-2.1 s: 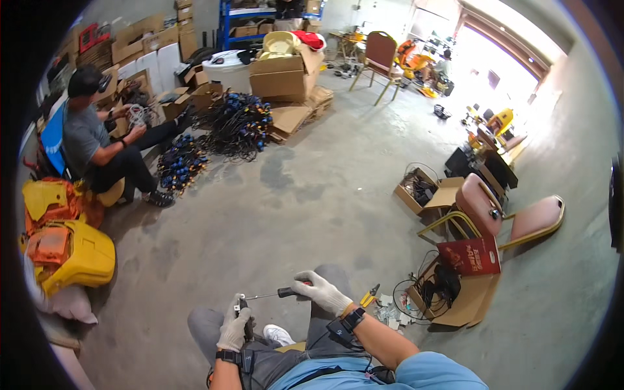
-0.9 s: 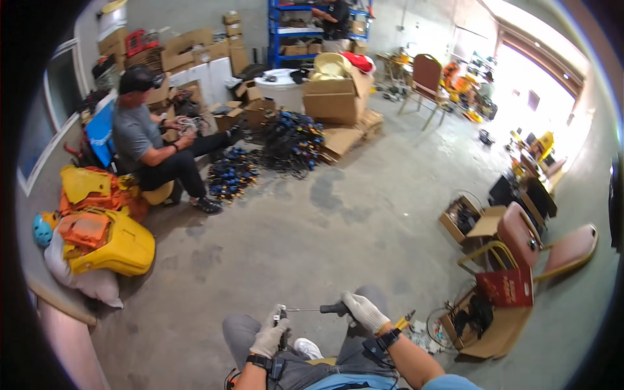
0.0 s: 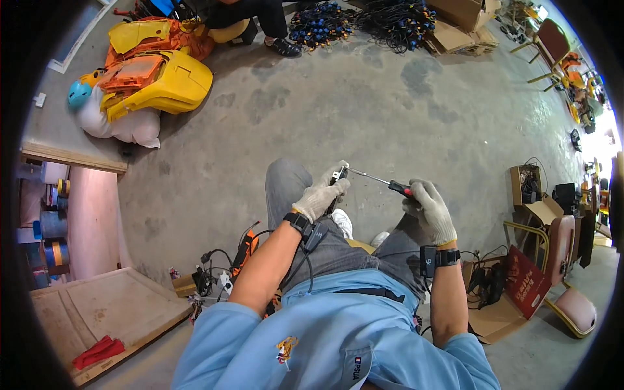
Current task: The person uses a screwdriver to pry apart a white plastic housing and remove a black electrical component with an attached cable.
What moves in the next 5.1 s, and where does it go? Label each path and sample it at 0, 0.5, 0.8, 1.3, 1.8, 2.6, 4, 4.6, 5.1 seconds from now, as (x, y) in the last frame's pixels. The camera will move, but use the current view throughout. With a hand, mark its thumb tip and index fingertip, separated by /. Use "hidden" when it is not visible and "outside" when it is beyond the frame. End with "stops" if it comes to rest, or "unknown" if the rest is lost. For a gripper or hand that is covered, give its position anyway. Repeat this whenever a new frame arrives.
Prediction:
black and red screwdriver: (392, 185) (396, 184) (399, 184) (390, 167) (371, 166) (371, 177) (409, 175) (391, 183) (387, 195)
black component with white housing: (335, 185) (338, 185) (339, 181) (347, 187) (347, 189) (349, 193) (340, 185) stops
left hand: (348, 184)/(342, 166) (350, 182)/(344, 165) (348, 181)/(342, 165) (355, 192)/(356, 172) (359, 197)/(359, 175) (360, 200)/(360, 179) (349, 178)/(344, 164) (331, 161)/(345, 165) (334, 162)/(346, 168)
right hand: (418, 186)/(411, 182) (420, 188)/(415, 182) (423, 188)/(417, 183) (374, 178)/(375, 179) (363, 180)/(364, 180) (364, 189)/(367, 190) (396, 178)/(395, 184) (405, 194)/(402, 184) (405, 203)/(396, 194)

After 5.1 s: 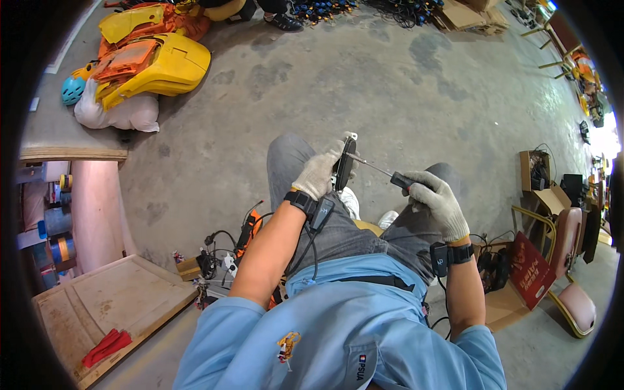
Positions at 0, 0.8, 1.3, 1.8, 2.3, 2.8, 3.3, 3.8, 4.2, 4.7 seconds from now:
black and red screwdriver: (395, 177) (395, 177) (388, 187) (391, 178) (391, 174) (392, 173) (393, 170) (394, 179) (398, 164) (400, 167)
left hand: (338, 142)/(351, 147) (339, 141)/(351, 143) (340, 152)/(347, 150) (338, 147)/(347, 148) (339, 147)/(346, 148) (341, 149)/(348, 155) (341, 147)/(349, 154) (341, 155)/(345, 155) (341, 141)/(350, 148) (339, 144)/(352, 149)
right hand: (414, 187)/(404, 177) (419, 187)/(406, 180) (409, 183)/(397, 199) (407, 181)/(400, 182) (412, 179)/(409, 176) (416, 175)/(412, 171) (418, 173)/(414, 169) (418, 180)/(413, 175) (429, 162)/(421, 160) (426, 171)/(422, 163)

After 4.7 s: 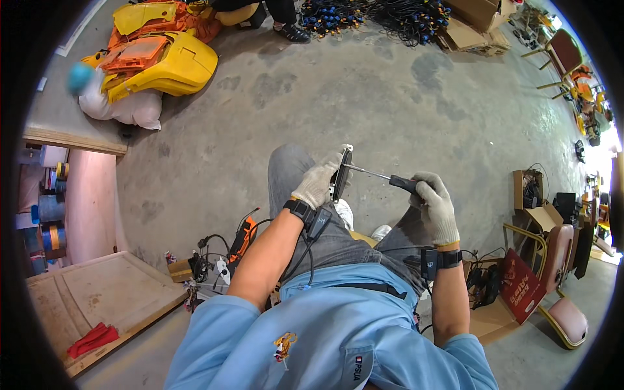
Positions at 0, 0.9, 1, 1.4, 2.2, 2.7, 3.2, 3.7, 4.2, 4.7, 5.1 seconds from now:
black and red screwdriver: (394, 180) (395, 184) (395, 183) (396, 184) (398, 184) (397, 185) (395, 184) (416, 172) (381, 164) (363, 165) (364, 167)
black component with white housing: (341, 173) (342, 174) (341, 174) (342, 175) (344, 176) (346, 175) (344, 175) (345, 176) (351, 181) stops
left hand: (336, 155)/(348, 161) (341, 162)/(346, 155) (341, 164)/(345, 153) (346, 160)/(348, 153) (351, 163)/(350, 153) (351, 166)/(351, 155) (349, 165)/(349, 151) (342, 170)/(351, 152) (355, 179)/(357, 159) stops
right hand: (419, 184)/(415, 177) (418, 189)/(415, 181) (419, 187)/(415, 180) (423, 183)/(415, 182) (422, 183)/(419, 178) (421, 186)/(417, 182) (418, 190)/(415, 182) (435, 184)/(425, 181) (368, 176)/(373, 174) (362, 177)/(367, 170) (360, 179)/(368, 173)

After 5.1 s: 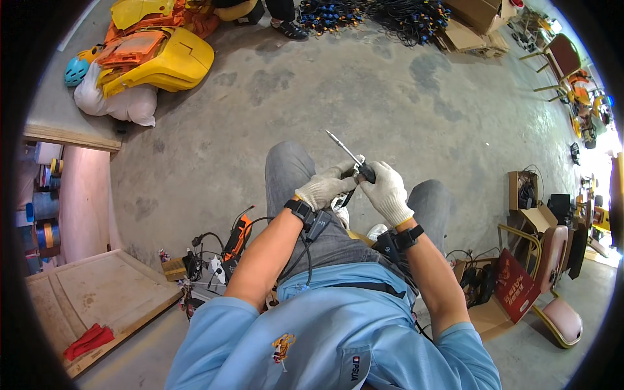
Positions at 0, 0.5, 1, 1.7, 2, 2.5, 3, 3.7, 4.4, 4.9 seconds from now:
black and red screwdriver: (363, 167) (377, 167) (403, 171) (397, 165) (383, 163) (399, 161) (386, 159) (388, 171) (390, 196) (388, 197)
black component with white housing: (349, 183) (343, 180) (344, 177) (352, 182) (351, 187) (369, 188) (354, 190) (340, 163) stops
left hand: (358, 182)/(359, 161) (349, 175)/(350, 160) (349, 172)/(349, 157) (355, 170)/(360, 166) (357, 174)/(365, 167) (350, 172)/(355, 165) (360, 174)/(367, 169) (333, 150)/(345, 161) (328, 153)/(346, 171) (330, 154)/(346, 173)
right hand: (359, 179)/(367, 173) (372, 179)/(375, 173) (390, 179)/(391, 182) (386, 169)/(384, 164) (371, 170)/(368, 162) (381, 166)/(383, 165) (376, 164)/(374, 166) (395, 188)/(393, 177) (409, 205)/(400, 199) (407, 204)/(397, 199)

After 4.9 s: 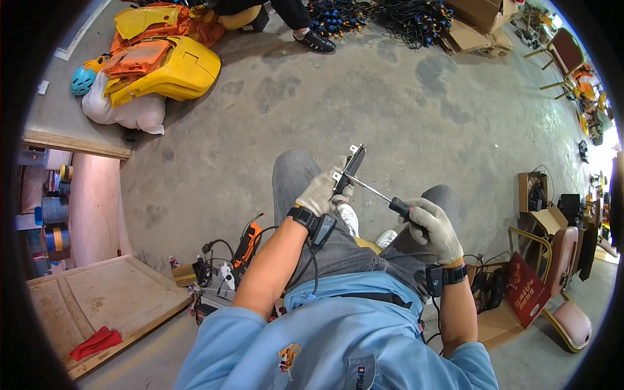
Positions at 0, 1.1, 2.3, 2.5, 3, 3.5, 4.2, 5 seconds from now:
black and red screwdriver: (394, 204) (395, 195) stops
left hand: (336, 161)/(353, 180) (339, 157)/(349, 176) (340, 158)/(348, 173) (340, 157)/(347, 168) (340, 157)/(349, 173) (341, 159)/(348, 168) stops
right hand: (413, 210)/(404, 206) (421, 198)/(414, 193) (423, 194)/(414, 192) stops

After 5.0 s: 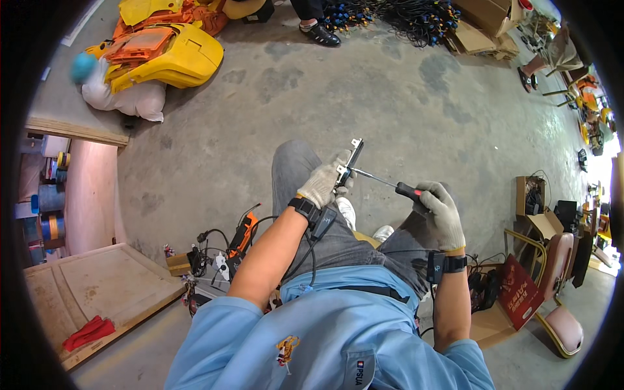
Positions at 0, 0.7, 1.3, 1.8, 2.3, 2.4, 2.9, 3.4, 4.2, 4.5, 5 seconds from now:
black and red screwdriver: (400, 188) (417, 174) (377, 164) (365, 165) (368, 165) (366, 166) (355, 166) (375, 171) (413, 181) stops
left hand: (344, 151)/(351, 158) (346, 152)/(351, 162) (351, 155)/(355, 161) (351, 154)/(357, 161) (357, 159)/(359, 160) (358, 161)/(360, 161) (346, 160)/(349, 163) (341, 160)/(345, 163) (344, 157)/(346, 160) stops
right hand: (424, 194)/(419, 187) (438, 190)/(425, 184) (360, 174)/(367, 170) (359, 175)/(365, 169) (360, 175)/(366, 172) (357, 175)/(364, 172) (349, 177)/(356, 171) (369, 179)/(366, 181) (400, 177)/(399, 182) stops

